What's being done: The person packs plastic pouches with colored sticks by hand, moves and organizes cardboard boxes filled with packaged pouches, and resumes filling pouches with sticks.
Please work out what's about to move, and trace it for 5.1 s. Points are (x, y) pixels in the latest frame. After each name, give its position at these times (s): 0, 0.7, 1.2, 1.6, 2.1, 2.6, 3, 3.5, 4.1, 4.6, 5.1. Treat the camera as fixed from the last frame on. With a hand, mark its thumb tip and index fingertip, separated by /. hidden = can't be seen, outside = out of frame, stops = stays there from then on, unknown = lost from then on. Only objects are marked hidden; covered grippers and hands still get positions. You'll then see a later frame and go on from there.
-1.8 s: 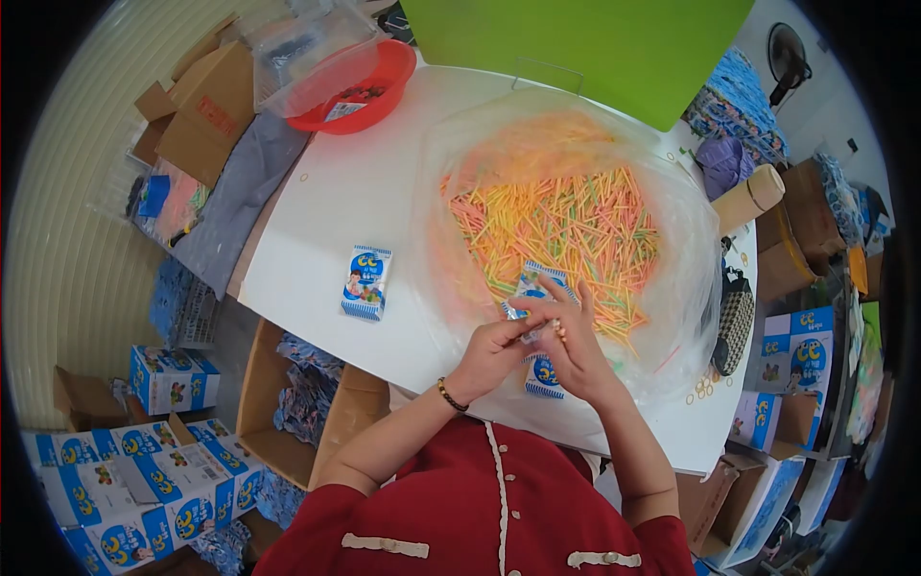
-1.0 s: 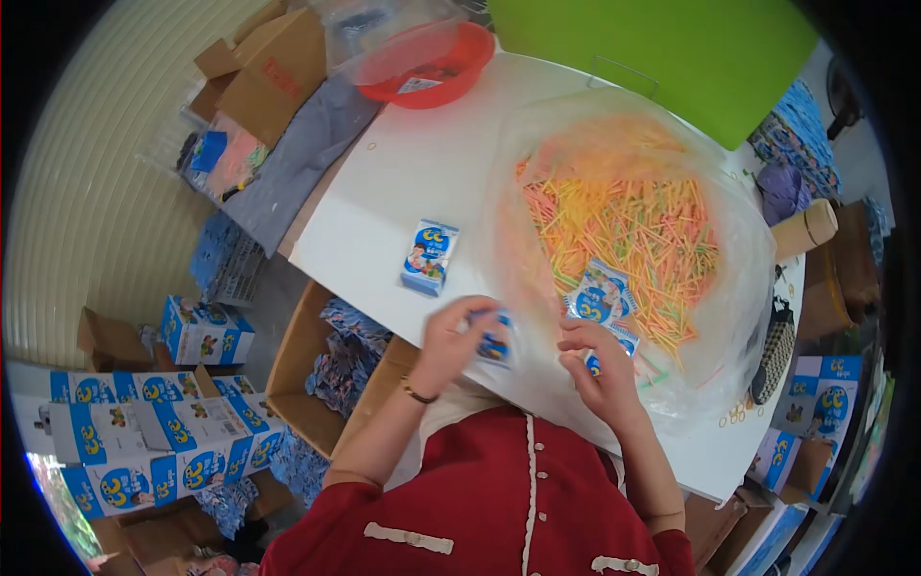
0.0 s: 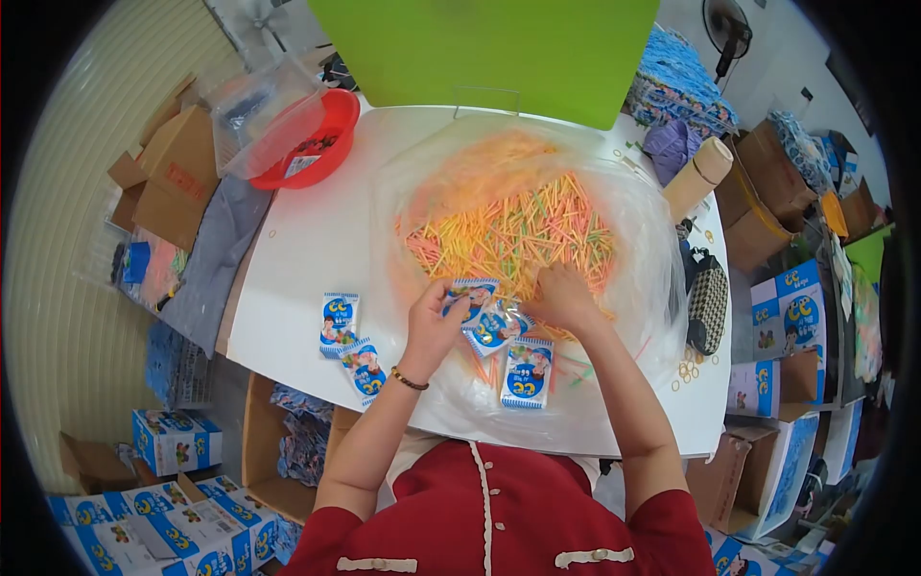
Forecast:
blue and white pouch: (469, 300) (499, 304) (492, 308) (472, 309) (476, 315) (496, 320) (490, 323) (490, 328) (495, 341) (503, 339) (507, 323)
bunch of colored sticks: (535, 295) (560, 293) (579, 281) (588, 282) (571, 288) (582, 294) (569, 304) (569, 310) (524, 324) (529, 317) hidden
left hand: (466, 300)/(469, 287) (493, 309)/(505, 302) (481, 306)/(498, 304) (470, 307)/(483, 305) (472, 312)/(485, 310) (486, 319)/(499, 318) (484, 320)/(494, 317) (489, 331)/(495, 322) (504, 348)/(505, 336) (500, 352)/(503, 343) (505, 335)/(515, 312)
right hand: (530, 305)/(545, 289) (566, 283)/(562, 276) (574, 287)/(567, 280) (572, 291)/(577, 288) (558, 294)/(555, 286) (576, 288)/(570, 285) (569, 303)/(567, 301) (575, 302)/(570, 303) (544, 297)/(529, 307) (548, 293)/(535, 303) (523, 330)/(522, 298)

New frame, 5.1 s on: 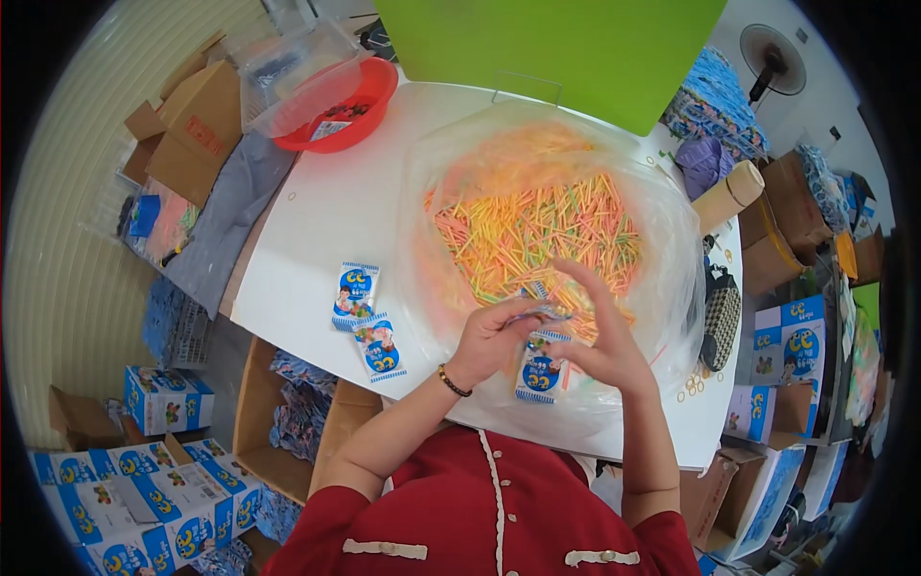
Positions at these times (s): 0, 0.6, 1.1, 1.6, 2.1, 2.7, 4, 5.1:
blue and white pouch: (538, 314) (395, 354) stops
blue and white pouch: (544, 314) (544, 314) (533, 317) (523, 292) (520, 304) (521, 313) (541, 316) (536, 292)
bunch of colored sticks: hidden hidden hidden (597, 328) (622, 287) (622, 299) (565, 303) hidden
left hand: (533, 325)/(545, 304) (413, 344)/(407, 320) (514, 317)/(510, 303) (493, 292)/(501, 285) (516, 306)/(523, 294) (514, 302)/(526, 303) (539, 324)/(551, 306) (521, 295)/(535, 273)
right hand: (556, 323)/(560, 291) (543, 350)/(543, 336) (632, 329)/(633, 319) (601, 336)/(601, 323) (615, 285)/(607, 275) (609, 298)/(599, 293) (560, 309)/(543, 294) (553, 303)/(561, 263)

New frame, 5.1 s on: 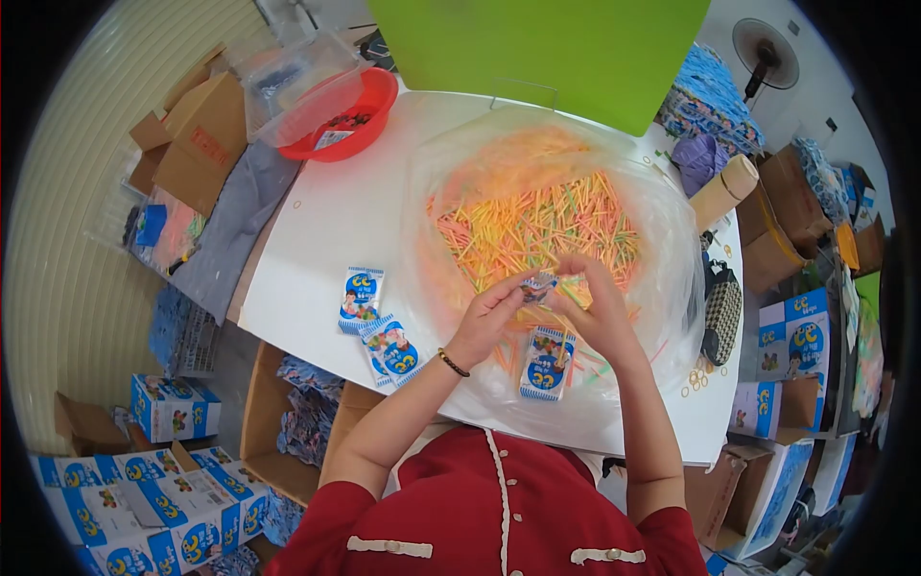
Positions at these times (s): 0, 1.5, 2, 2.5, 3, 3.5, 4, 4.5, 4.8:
blue and white pouch: (537, 289) (404, 339) stops
blue and white pouch: (545, 363) (511, 334) (506, 326) (521, 314) (530, 317) (532, 315) (531, 315) (539, 295) (546, 304)
bunch of colored sticks: hidden (575, 296) (600, 294) (614, 294) (627, 287) (569, 294) (569, 300) (551, 286) hidden
left hand: (522, 293)/(535, 272) (505, 334)/(508, 321) (505, 328)/(514, 316) (513, 314)/(525, 310) (524, 321)/(532, 314) (528, 326)/(537, 316) (527, 326)/(535, 317) (535, 302)/(546, 280) (532, 320)/(530, 270)
right hand: (553, 299)/(560, 260) (568, 311)/(581, 293) (590, 302)/(587, 291) (602, 297)/(594, 285) (638, 278)/(627, 274) (570, 287)/(561, 287) (576, 288)/(563, 288) (561, 299)/(565, 265) (559, 300)/(563, 292)

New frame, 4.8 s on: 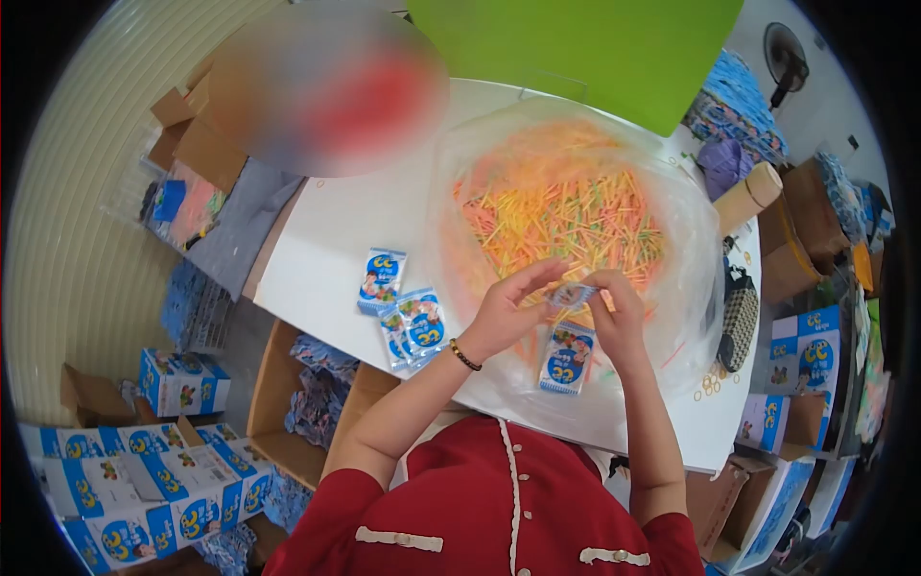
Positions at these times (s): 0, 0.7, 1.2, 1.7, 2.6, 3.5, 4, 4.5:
blue and white pouch: (570, 295) (426, 324) stops
blue and white pouch: (567, 357) (567, 357) (530, 338) (521, 333) (591, 270) (529, 280) (534, 282) (534, 289)
bunch of colored sticks: hidden hidden hidden hidden hidden (588, 273) (621, 259) (598, 277)
left hand: (555, 310)/(556, 259) (519, 342)/(503, 331) (517, 331)/(513, 322) (510, 327)/(516, 313) (585, 253)/(597, 243) (520, 274)/(528, 263) (525, 277)/(534, 267) (529, 283)/(539, 276)
right hand: (583, 292)/(587, 284) (599, 354)/(610, 359) (589, 357)/(601, 352) (545, 256)/(565, 254) (584, 274)/(590, 258) (587, 287)/(593, 270) (616, 257)/(610, 251) (597, 281)/(590, 276)

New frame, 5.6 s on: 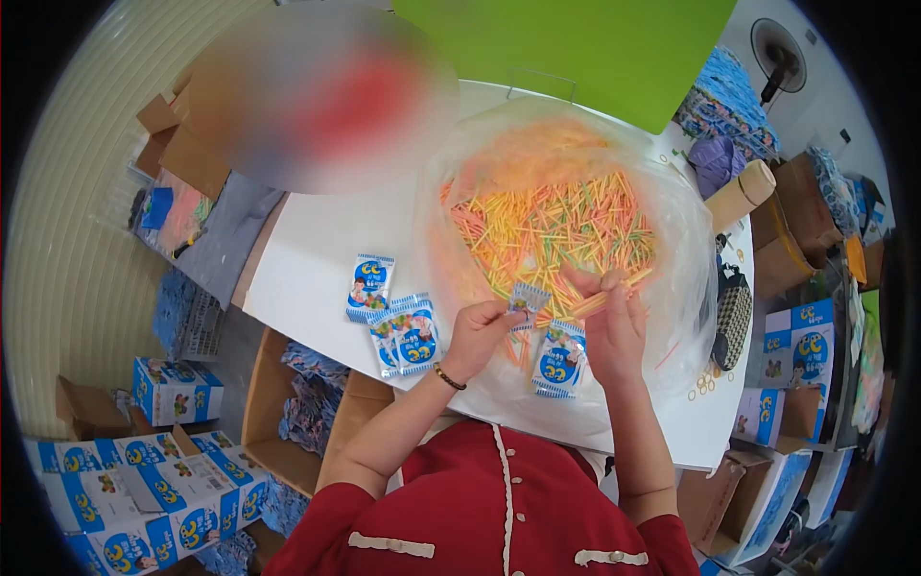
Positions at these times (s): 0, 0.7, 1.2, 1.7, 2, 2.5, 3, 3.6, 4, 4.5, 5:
blue and white pouch: (525, 305) (547, 303) (545, 288) (418, 332) stops
blue and white pouch: (560, 359) (560, 359) (560, 359) (560, 359) (558, 359) (488, 315) (513, 295) (536, 259) (531, 287) (530, 299) (533, 299)
bunch of colored sticks: (604, 295) (555, 294) hidden hidden hidden hidden hidden hidden hidden hidden hidden
bunch of colored sticks: hidden hidden hidden hidden hidden hidden (578, 284) (624, 254) (632, 278) (630, 276) (625, 273)
left hand: (518, 317)/(525, 311) (537, 313)/(550, 293) (537, 304)/(545, 260) (426, 310)/(424, 283) (545, 357)/(531, 349) (493, 320)/(495, 297) (508, 297)/(520, 284) (536, 260)/(547, 249) (527, 284)/(540, 283) (527, 298)/(538, 296) (526, 300)/(537, 297)
right hand: (617, 285)/(595, 286) (549, 309)/(552, 270) (568, 292)/(573, 284) (595, 329)/(595, 315) (581, 361)/(584, 360) (555, 305)/(580, 287) (577, 292)/(578, 286) (612, 264)/(612, 249) (630, 262)/(618, 256) (624, 271)/(613, 263) (622, 270)/(610, 268)

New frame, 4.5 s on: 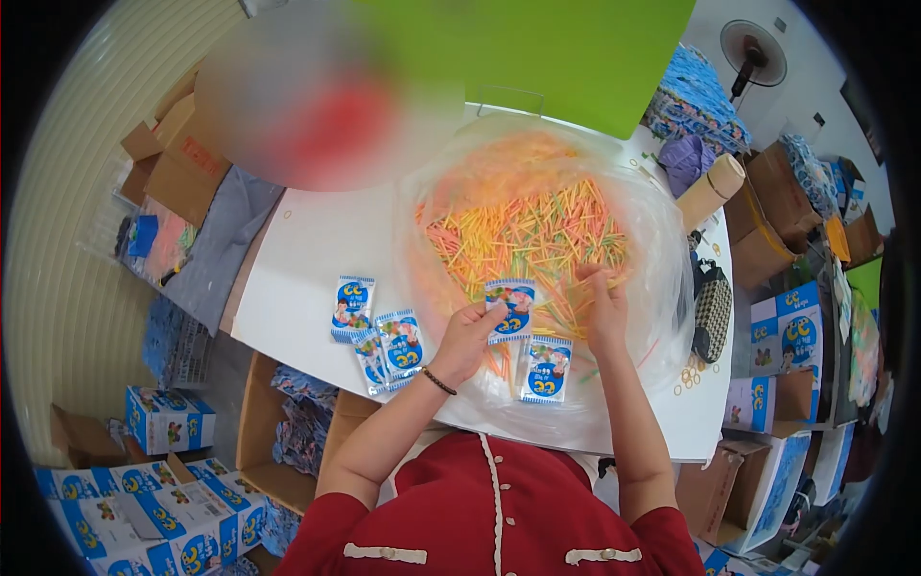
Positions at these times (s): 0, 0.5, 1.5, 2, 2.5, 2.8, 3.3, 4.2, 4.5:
blue and white pouch: (508, 310) (509, 310) (516, 318) (521, 310) (528, 311) (524, 315) (529, 312) (522, 311) (525, 298)
bunch of colored sticks: (604, 279) (599, 277) (564, 297) (558, 293) (575, 285) (561, 300) (567, 291) (547, 298) hidden
left hand: (504, 308)/(515, 306) (503, 310)/(514, 307) (511, 326)/(514, 312) (517, 326)/(522, 320) (522, 322)/(526, 313) (522, 326)/(525, 316) (524, 323)/(526, 318) stops
right hand: (598, 275)/(587, 269) (596, 274)/(584, 273) (564, 288)/(553, 289) (544, 292)/(533, 291) (574, 279)/(561, 278) (552, 295)/(544, 294) (565, 288)/(556, 285) (538, 301)/(524, 294) (549, 299)/(550, 282)

